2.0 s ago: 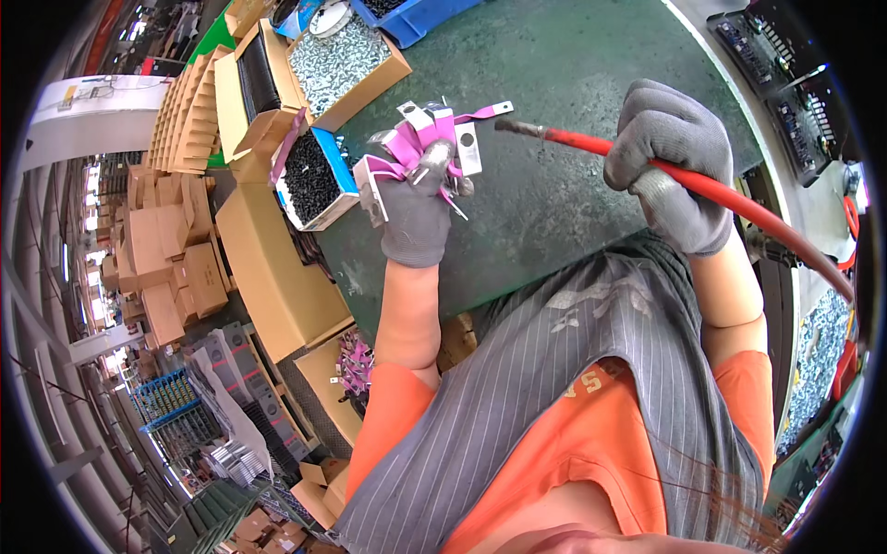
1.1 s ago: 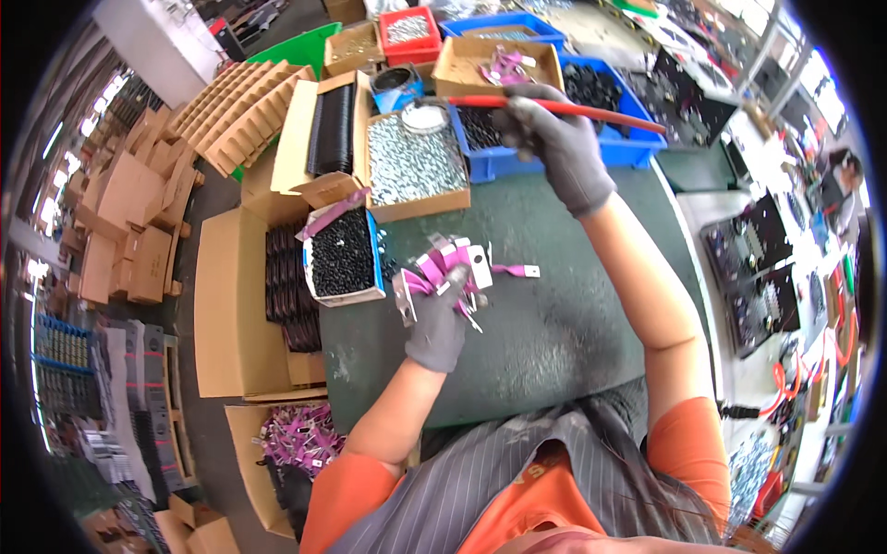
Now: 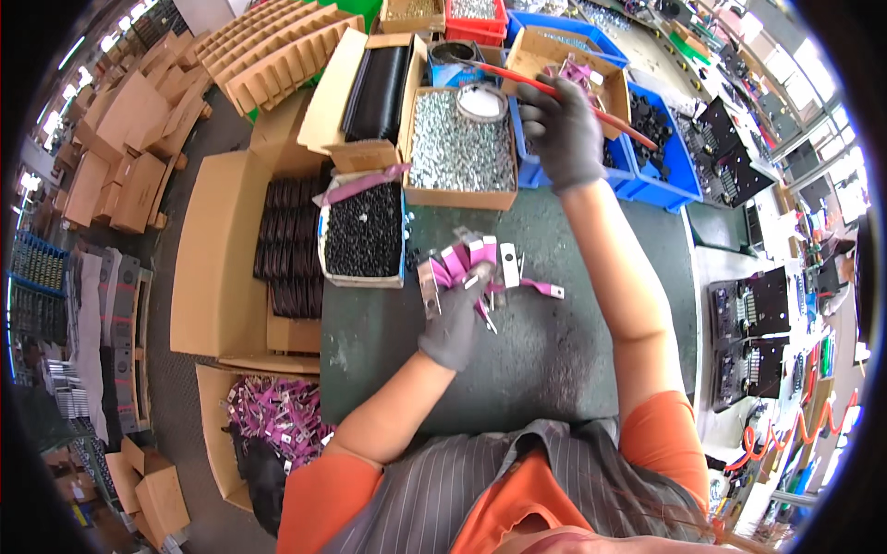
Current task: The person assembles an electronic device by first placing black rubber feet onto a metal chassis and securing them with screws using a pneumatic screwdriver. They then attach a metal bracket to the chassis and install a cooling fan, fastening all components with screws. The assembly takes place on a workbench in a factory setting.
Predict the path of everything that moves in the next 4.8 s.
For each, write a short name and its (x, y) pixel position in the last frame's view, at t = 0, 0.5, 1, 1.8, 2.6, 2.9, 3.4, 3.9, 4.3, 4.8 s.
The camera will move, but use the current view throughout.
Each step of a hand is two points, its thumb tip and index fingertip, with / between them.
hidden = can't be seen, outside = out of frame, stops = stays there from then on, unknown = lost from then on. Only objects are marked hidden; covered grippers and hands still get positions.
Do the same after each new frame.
red-handled brush: (554, 93) (649, 325) (653, 363) (551, 305) (575, 318) (664, 328) (677, 371) (669, 362) (633, 349) (622, 351)
bunch of pink-sleeved metal brackets: (464, 263) (478, 269) (493, 279) (486, 317) (510, 289) (505, 291) (516, 309) (524, 300) (540, 63) (560, 77)
single pink-sleeved metal bracket: (541, 287) (541, 287) (541, 287) (538, 284) (520, 320) (535, 272) (545, 291) (543, 284) hidden hidden
left hand: (485, 267)/(487, 246) (502, 274)/(495, 246) (516, 282)/(514, 254) (511, 315)/(514, 286) (528, 301)/(531, 287) (519, 306)/(522, 282) (530, 319)/(537, 287) (536, 309)/(542, 286) (544, 78)/(542, 81) (552, 88)/(540, 77)
right hand: (563, 80)/(541, 81) (711, 322)/(685, 331) (673, 378)/(662, 380) (542, 302)/(541, 281) (557, 316)/(566, 290) (678, 334)/(654, 317) (689, 376)/(662, 375) (686, 364)/(657, 364) (644, 344)/(625, 343) (633, 346)/(615, 345)

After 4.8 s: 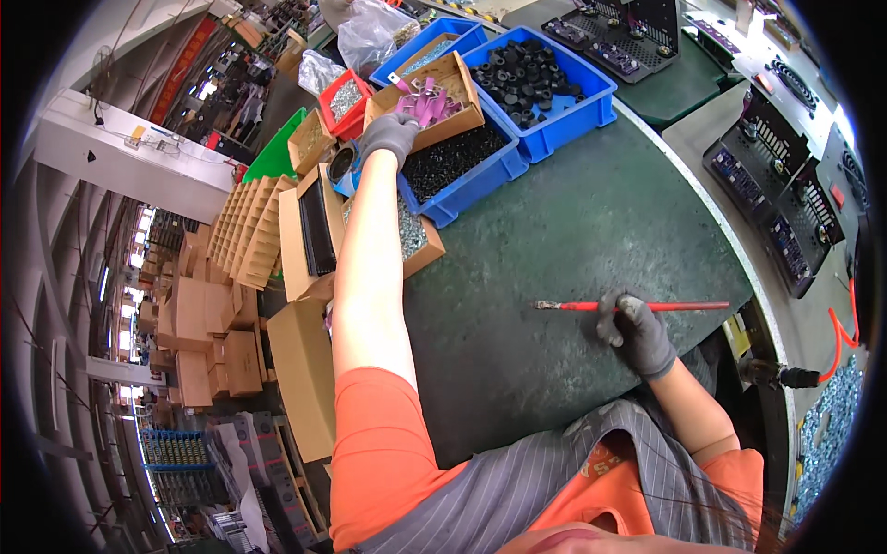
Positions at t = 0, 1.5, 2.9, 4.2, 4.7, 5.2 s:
red-handled brush: (632, 306) (587, 259) (332, 152) stops
pair of pink-sleeved metal brackets: hidden (421, 351) (444, 354) (493, 297) (494, 301) (532, 279)
beige pallet with assemblies: hidden hidden hidden (789, 247) (731, 146) (721, 119)
left hand: (418, 125)/(410, 122) (435, 362)/(445, 344) (453, 369)/(461, 342) (507, 312)/(507, 289) (513, 319)/(507, 296) (547, 299)/(540, 275)
right hand: (626, 301)/(605, 310) (571, 276)/(541, 245) (377, 169)/(374, 160) (802, 334)/(798, 349) (762, 260)/(759, 261) (823, 371)/(832, 352)

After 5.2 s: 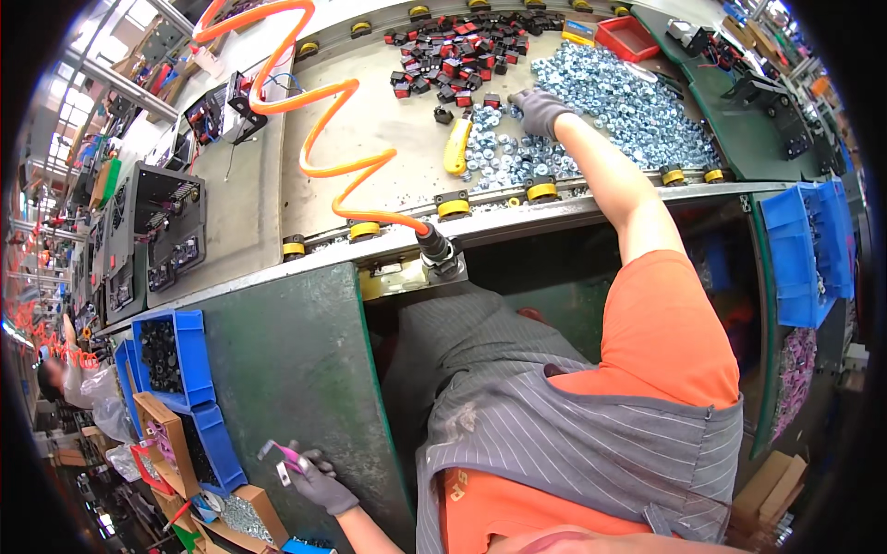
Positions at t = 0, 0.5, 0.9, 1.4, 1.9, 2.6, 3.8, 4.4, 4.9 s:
pair of pink-sleeved metal brackets: (284, 457) (287, 365) (279, 367) (282, 371) (286, 370) (294, 363) (441, 153) (604, 126) (586, 144)
green pallet: (748, 132) (748, 132) (749, 126) (750, 124) (712, 117) (540, 130) (411, 144) stops
gray metal chassis with round hole: (769, 104) (769, 104) (769, 104) (769, 104) (735, 86) (561, 59) (424, 65) stops
gray metal chassis with round hole: hidden hidden hidden hidden hidden (564, 24) (421, 35) stops
left hand: (299, 457)/(290, 443) (303, 363)/(297, 348) (299, 371)/(290, 354) (300, 371)/(290, 356) (302, 370)/(295, 354) (307, 365)/(302, 348) (443, 186)/(424, 177) (310, 280)/(301, 267) (299, 304)/(294, 291)
right hand: (527, 116)/(515, 97) (545, 102)/(541, 94) (694, 116)/(710, 121) (720, 140)/(721, 144) (674, 140)/(675, 144) (452, 187)/(450, 175) (427, 168)/(417, 174) (590, 134)/(597, 136) (600, 137)/(592, 112)

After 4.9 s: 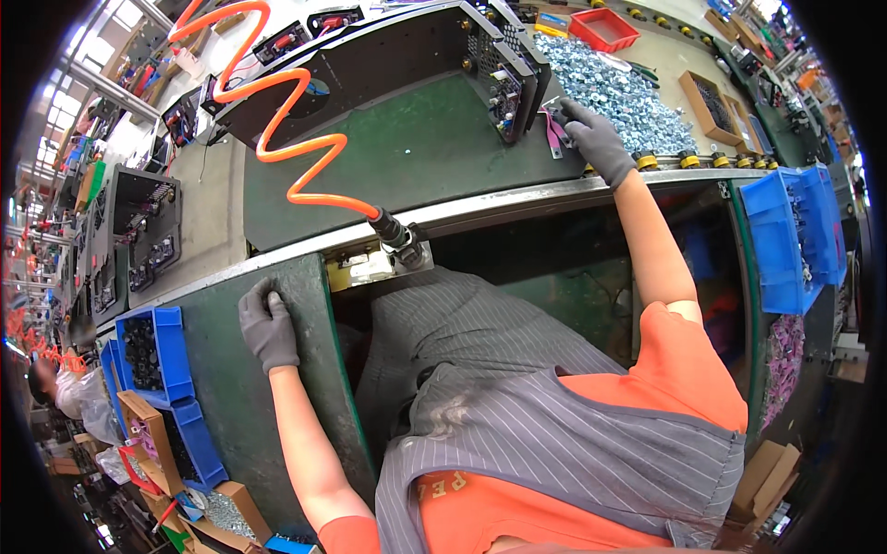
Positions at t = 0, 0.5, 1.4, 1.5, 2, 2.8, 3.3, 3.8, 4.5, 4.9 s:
gray metal chassis with round hole: (388, 58) (388, 58) (370, 51) (370, 38) outside (260, 443) (290, 429) (293, 445) (288, 426) (295, 426)
gray metal chassis with round hole: (385, 30) (385, 30) (359, 32) (362, 20) outside (245, 456) (277, 425) (273, 349) (267, 342) (256, 367)
left hand: (272, 295)/(267, 283) (272, 292)/(270, 283) (275, 287)/(275, 280) (276, 287)/(276, 280) (271, 285)/(269, 271) (269, 465)/(268, 442) (292, 463)/(283, 432) (338, 487)/(316, 473) (401, 450)/(344, 430) (279, 454)/(249, 453)
right hand: (571, 125)/(564, 100) (605, 99)/(602, 76) (427, 8)/outside outside (712, 48)/(715, 33) (315, 477)/(293, 479) (308, 360)/(302, 348) (312, 289)/(300, 286) (304, 318)/(291, 304) (209, 374)/(191, 356)

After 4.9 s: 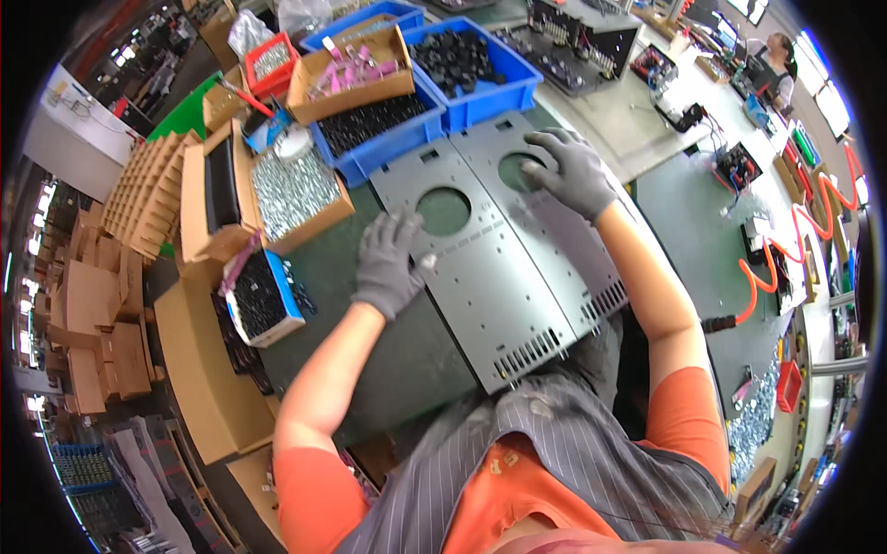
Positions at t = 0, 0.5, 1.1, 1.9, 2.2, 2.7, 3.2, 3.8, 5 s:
handful of black rubber feet: hidden hidden hidden (462, 90) (468, 64) (495, 239) (485, 252) (492, 251) (494, 251)
left hand: (432, 256)/(415, 217) (433, 260)/(419, 225) (435, 259)/(420, 224) (430, 257)/(417, 224) (430, 254)/(418, 222) (431, 248)/(417, 216) (443, 268)/(421, 225) (470, 273)/(466, 235) (455, 211)/(452, 194)
right hand: (530, 167)/(532, 139) (449, 101)/(479, 60) (458, 119)/(457, 84) (465, 88)/(456, 75) (458, 65)/(452, 51) (496, 250)/(472, 232) (517, 276)/(518, 215) (556, 259)/(554, 230) (579, 259)/(576, 240)

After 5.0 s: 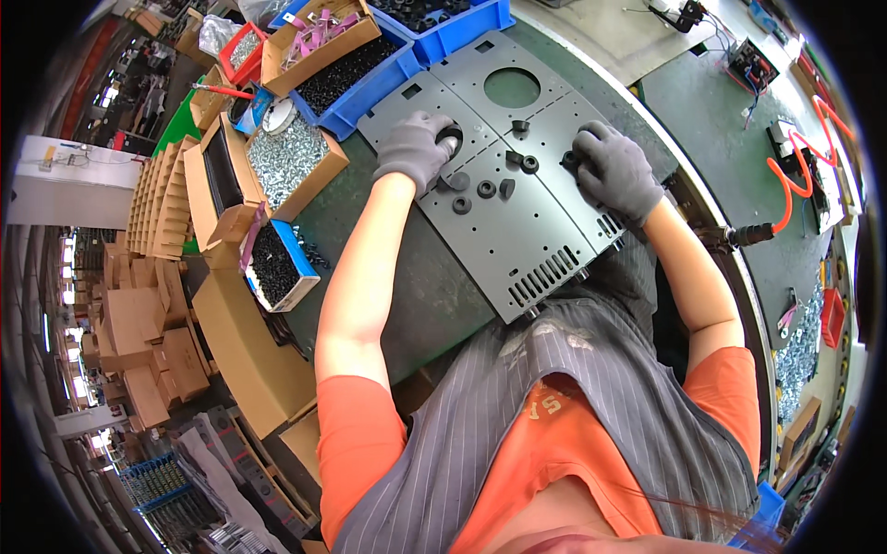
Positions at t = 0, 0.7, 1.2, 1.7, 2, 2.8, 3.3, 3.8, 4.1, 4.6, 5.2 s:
handful of black rubber feet: (499, 173) (505, 180) (487, 185) (487, 185) (496, 183) (490, 187) (486, 188) (501, 186) stops
pneumatic screwdriver with orange coiled hose: (729, 238) (729, 238) (729, 238) (729, 238) (729, 238) (729, 238) (729, 238) (729, 238) (729, 238) (700, 235) (738, 138)
left hand: (450, 139)/(444, 124) (493, 202)/(486, 190) (438, 209)/(427, 205) (411, 209)/(403, 209) (415, 206)/(410, 191) (444, 192)/(440, 164) (463, 233)/(459, 228) (437, 230)/(432, 208) (404, 230)/(403, 216) stops
right hand: (589, 168)/(582, 148) (554, 180)/(534, 165) (476, 119)/(455, 111) (466, 32)/(458, 24) (559, 175)/(556, 167) (522, 155)/(510, 142) (471, 156)/(466, 151) (592, 189)/(579, 169) (707, 270)/(708, 253) (696, 250)/(700, 230) (728, 115)/(741, 87)

